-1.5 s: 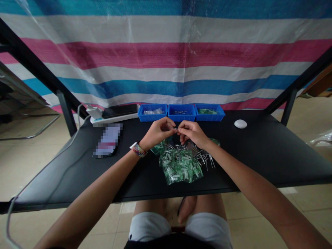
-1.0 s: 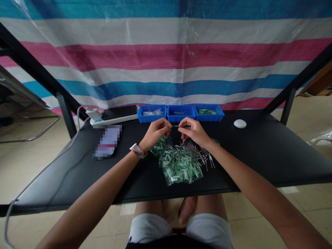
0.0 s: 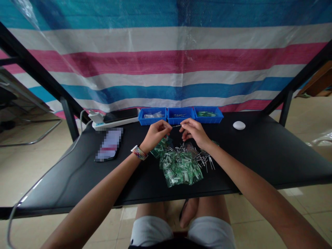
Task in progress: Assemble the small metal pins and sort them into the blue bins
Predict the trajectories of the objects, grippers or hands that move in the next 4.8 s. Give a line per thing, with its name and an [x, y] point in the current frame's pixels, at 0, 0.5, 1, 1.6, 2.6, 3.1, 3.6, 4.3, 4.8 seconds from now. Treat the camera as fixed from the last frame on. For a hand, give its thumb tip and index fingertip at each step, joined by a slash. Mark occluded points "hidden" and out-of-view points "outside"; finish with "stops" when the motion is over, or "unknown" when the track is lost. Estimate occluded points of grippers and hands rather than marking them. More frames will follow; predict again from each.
small metal pin: [176, 126] [175, 128] [176, 128] [186, 115] hidden hidden hidden hidden hidden
small metal pin: hidden hidden hidden hidden [183, 139] [178, 135] [175, 133] [176, 131] [178, 128]
left hand: [174, 128]/[170, 130] [173, 127]/[170, 130] [174, 129]/[172, 131] [173, 131]/[173, 131] [173, 134]/[174, 134] [178, 137]/[177, 138] [176, 133]/[172, 131] [173, 129]/[171, 133] [175, 129]/[173, 130]
right hand: [180, 126]/[181, 125] [179, 129]/[181, 130] [179, 129]/[180, 127] [191, 119]/[187, 116] [188, 137]/[185, 136] [178, 136]/[180, 133] [173, 134]/[176, 135] [176, 132]/[181, 130] [181, 123]/[182, 130]

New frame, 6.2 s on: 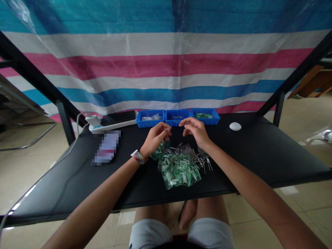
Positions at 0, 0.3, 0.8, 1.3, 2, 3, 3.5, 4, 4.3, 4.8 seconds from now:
small metal pin: [177, 125] [182, 119] hidden hidden hidden hidden hidden hidden hidden hidden
small metal pin: hidden hidden [178, 145] [178, 138] [177, 130] [174, 130] [175, 129] [186, 121] hidden hidden
right hand: [184, 126]/[181, 124] [188, 125]/[183, 120] [183, 145]/[179, 145] [183, 138]/[181, 138] [181, 124]/[182, 128] [177, 132]/[179, 129] [179, 131]/[181, 130] [188, 124]/[186, 123] [184, 144]/[179, 144] [185, 145]/[184, 144]

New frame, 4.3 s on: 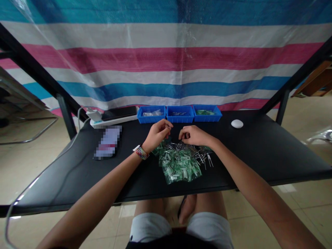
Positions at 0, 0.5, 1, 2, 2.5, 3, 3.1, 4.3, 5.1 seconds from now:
small metal pin: hidden [182, 141] [177, 128] stops
right hand: [184, 140]/[180, 140] [186, 141]/[184, 141] [176, 130]/[178, 129] [178, 127]/[180, 129] [178, 126]/[180, 125] [178, 125]/[180, 128] [177, 127]/[180, 128] [177, 127]/[180, 130] [178, 127]/[180, 127]

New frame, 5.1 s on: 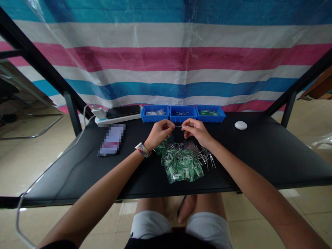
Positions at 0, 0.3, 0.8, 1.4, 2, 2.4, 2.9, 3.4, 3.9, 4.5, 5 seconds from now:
small metal pin: hidden hidden hidden [184, 143] [181, 129] [181, 125] [180, 127] [178, 127] stops
left hand: [176, 128]/[174, 128] [174, 126]/[172, 125] [172, 127]/[172, 125] [173, 127]/[173, 126] [182, 131]/[180, 131] [179, 131]/[176, 131] [178, 131]/[174, 130] [175, 127]/[174, 131] [176, 129]/[176, 130] [174, 123]/[173, 125] [176, 126]/[171, 122]
right hand: [181, 127]/[183, 127] [185, 123]/[186, 122] [187, 129]/[184, 128] [188, 143]/[186, 143] [182, 128]/[184, 128] [182, 126]/[183, 127] [184, 125]/[185, 130] [180, 129]/[181, 128] [181, 125]/[184, 131] [180, 127]/[183, 127] [182, 123]/[183, 128]

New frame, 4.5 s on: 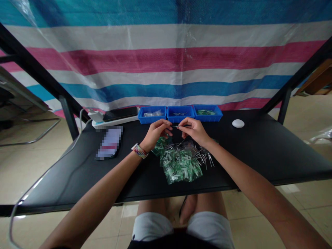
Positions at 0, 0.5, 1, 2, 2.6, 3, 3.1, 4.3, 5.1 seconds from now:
small metal pin: hidden hidden hidden hidden hidden hidden [178, 146] [177, 127] [175, 127]
right hand: [177, 128]/[181, 127] [180, 123]/[181, 128] [179, 127]/[181, 127] [183, 123]/[185, 122] [185, 137]/[181, 137] [183, 143]/[179, 142] [182, 145]/[179, 146] [179, 127]/[181, 127] [179, 126]/[181, 126]

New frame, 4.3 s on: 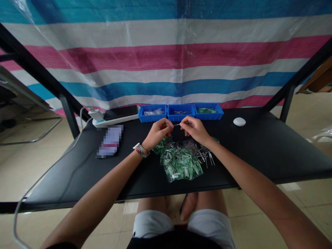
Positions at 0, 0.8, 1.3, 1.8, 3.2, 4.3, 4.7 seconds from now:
right hand: [179, 125]/[181, 126] [179, 125]/[182, 125] [181, 120]/[183, 127] [178, 127]/[182, 126] [177, 128]/[180, 127] [182, 131]/[180, 131] [177, 142]/[176, 143]

